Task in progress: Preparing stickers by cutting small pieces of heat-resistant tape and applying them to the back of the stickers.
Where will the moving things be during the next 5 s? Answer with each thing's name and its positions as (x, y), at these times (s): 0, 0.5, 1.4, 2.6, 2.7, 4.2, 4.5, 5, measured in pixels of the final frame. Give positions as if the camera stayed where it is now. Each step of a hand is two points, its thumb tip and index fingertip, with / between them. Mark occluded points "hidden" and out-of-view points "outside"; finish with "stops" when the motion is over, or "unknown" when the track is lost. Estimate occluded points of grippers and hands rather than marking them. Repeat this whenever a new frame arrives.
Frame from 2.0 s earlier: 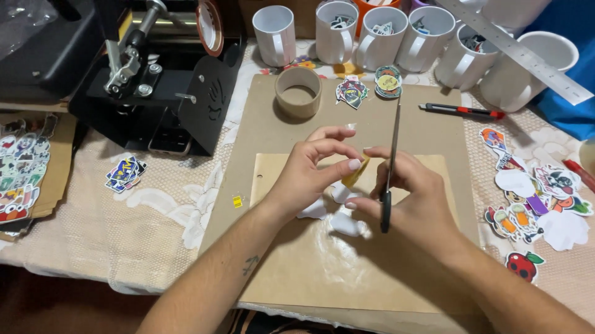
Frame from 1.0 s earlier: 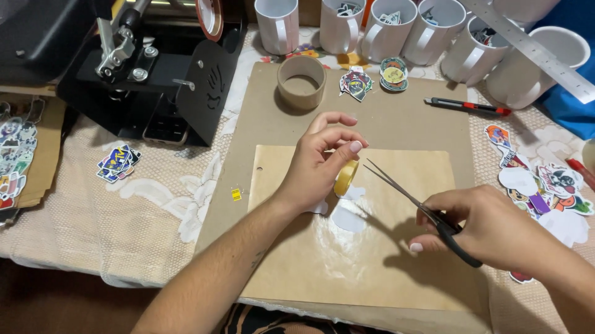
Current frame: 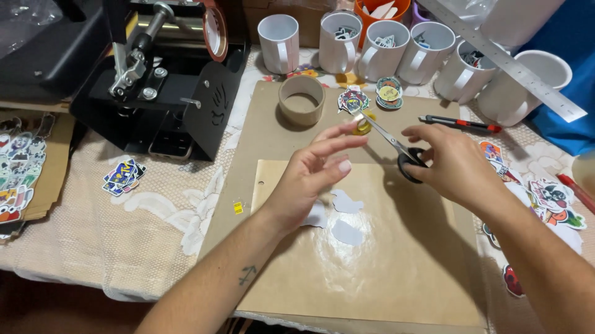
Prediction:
black-handled scissors: (400, 150) (389, 135) stops
small yellow tape roll: (361, 123) (353, 114) stops
small piece of clear tape: (359, 121) (363, 188) (365, 199) (353, 239) (351, 240) (367, 241) (349, 234) (355, 237)
left hand: (350, 165)/(364, 141) (345, 221)/(360, 178) (349, 226)/(365, 186) (378, 318)/(348, 238) (378, 318)/(344, 236) (370, 330)/(339, 234) (233, 302)/(288, 209) (267, 318)/(298, 214)
right hand: (408, 168)/(404, 138) (379, 206)/(373, 186) (375, 205)/(369, 198) (354, 238)/(366, 254) (352, 236)/(366, 252) (368, 240)/(378, 250) (365, 229)/(352, 218) (363, 240)/(354, 232)

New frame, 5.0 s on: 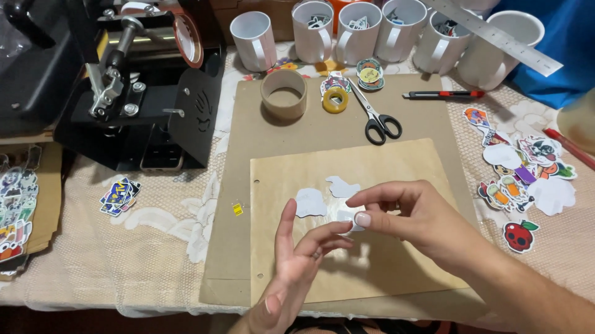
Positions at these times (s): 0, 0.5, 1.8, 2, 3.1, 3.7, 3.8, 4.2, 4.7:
small piece of clear tape: (350, 214) (367, 162) (352, 204) (358, 197) hidden hidden hidden hidden hidden
left hand: (272, 299)/(291, 201) (331, 203)/(335, 173) (339, 183)/(350, 175) (337, 182)/(346, 174) (342, 192)/(329, 156) (339, 179)/(327, 152) (338, 178)/(325, 150) (338, 194)/(345, 185) (278, 146)/(287, 137)
right hand: (359, 217)/(349, 211) (372, 166)/(371, 162) (364, 201)/(363, 199) (364, 201)/(362, 196) (353, 187)/(368, 166) (364, 181)/(362, 187) (368, 177)/(365, 185) (384, 180)/(367, 176) (375, 152)/(378, 142)

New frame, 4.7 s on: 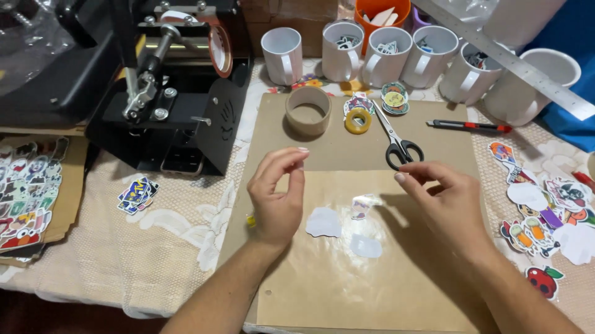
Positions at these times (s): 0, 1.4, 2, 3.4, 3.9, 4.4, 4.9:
black-handled scissors: (394, 139) (394, 139) (394, 139) (394, 139) (394, 139) (389, 133) (389, 211)
left hand: (299, 164)/(310, 157) (366, 236)/(369, 238) (356, 232)/(352, 234) (359, 208)/(358, 197) (350, 196)/(350, 193) (329, 173)/(329, 166) (329, 178)/(333, 172)

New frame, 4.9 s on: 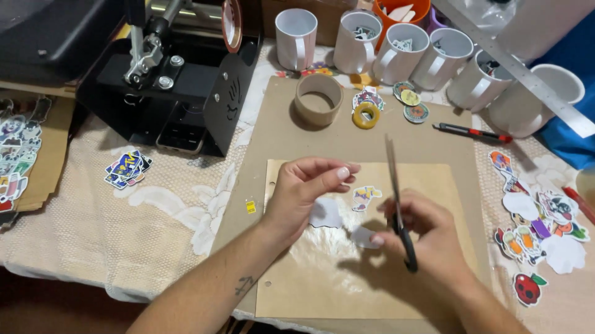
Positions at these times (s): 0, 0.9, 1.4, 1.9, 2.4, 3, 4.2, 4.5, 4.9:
black-handled scissors: (399, 212) (377, 229) (393, 229) (446, 190) (439, 186) (410, 178) stops
Cupid sticker with white back: (324, 212) (324, 212) (324, 212) (324, 212) (328, 214) hidden (295, 180) (294, 179) (290, 178)
left hand: (348, 172)/(350, 166) (343, 172)/(350, 163) (346, 171)/(341, 133) (315, 219)/(331, 194) (312, 218)/(325, 197) (305, 214)/(296, 153) (279, 222)/(241, 147) (284, 219)/(262, 144) (283, 215)/(268, 148)
right hand: (371, 238)/(384, 205) (353, 250)/(371, 244) (423, 253)/(387, 255) (430, 217)/(423, 203) (417, 205)/(418, 196) (415, 202)/(422, 171) (300, 174)/(311, 160) (298, 173)/(310, 158) (300, 178)/(308, 159)

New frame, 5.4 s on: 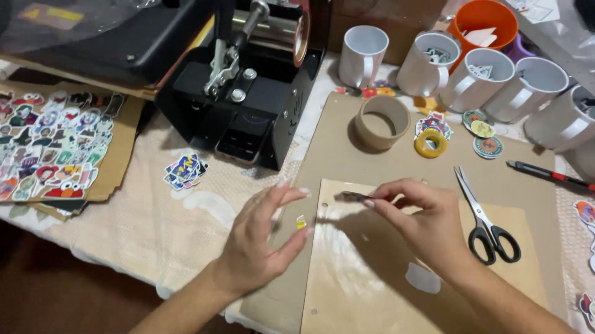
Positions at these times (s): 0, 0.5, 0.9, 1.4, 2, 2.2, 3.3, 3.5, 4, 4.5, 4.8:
black-handled scissors: (482, 220) (482, 220) (482, 220) (482, 220) (482, 220) (482, 220) (482, 220) (482, 220) (481, 216) (524, 243) (485, 298)
Cupid sticker with white back: (353, 197) (321, 136) stops
left hand: (312, 230)/(284, 185) (268, 238)/(273, 216) (320, 277)/(327, 258) (354, 299)/(362, 289) (356, 290)/(367, 283) (361, 294)/(372, 288) (398, 300)/(411, 290) (401, 299)/(413, 287) (414, 302)/(425, 294) (423, 302)/(432, 292) (431, 306)/(441, 294)
right hand: (369, 200)/(372, 199) (338, 157)/(329, 154) (459, 240)/(457, 235) (470, 304)/(465, 289) (442, 252)/(440, 221) (432, 249)/(430, 222) (445, 286)/(447, 272) (481, 256)/(478, 246) (488, 239)/(491, 214) (482, 273)/(497, 240) (443, 312)/(469, 309)

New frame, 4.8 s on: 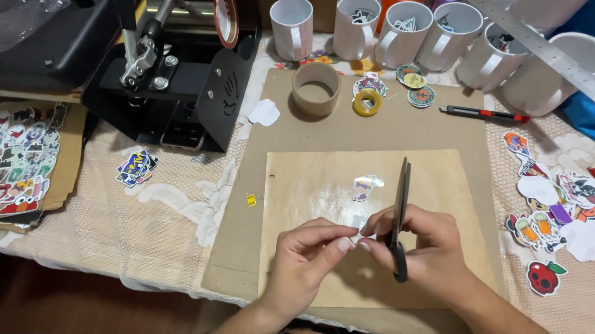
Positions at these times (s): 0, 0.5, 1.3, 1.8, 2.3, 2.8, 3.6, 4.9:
black-handled scissors: (398, 227) (403, 220) (381, 245) (366, 247) (366, 244) (490, 146) (468, 151) (391, 198)
oblong white-backed sticker: (360, 223) (360, 223) (360, 223) (360, 223) (360, 223) (360, 223) (373, 230) (367, 215)
left hand: (349, 242)/(358, 231) (341, 235)/(336, 204) (331, 212)/(334, 206) (330, 200)/(335, 196) (328, 198)/(332, 196) (356, 238)/(366, 231) (354, 237)/(364, 225) (358, 236)/(367, 219)
right hand: (361, 245)/(383, 239) (367, 238)/(383, 229) (354, 274)/(369, 249) (340, 267)/(358, 257) (345, 258)/(361, 255) (445, 163)/(458, 166) (429, 167)/(441, 167) (368, 221)/(384, 215)

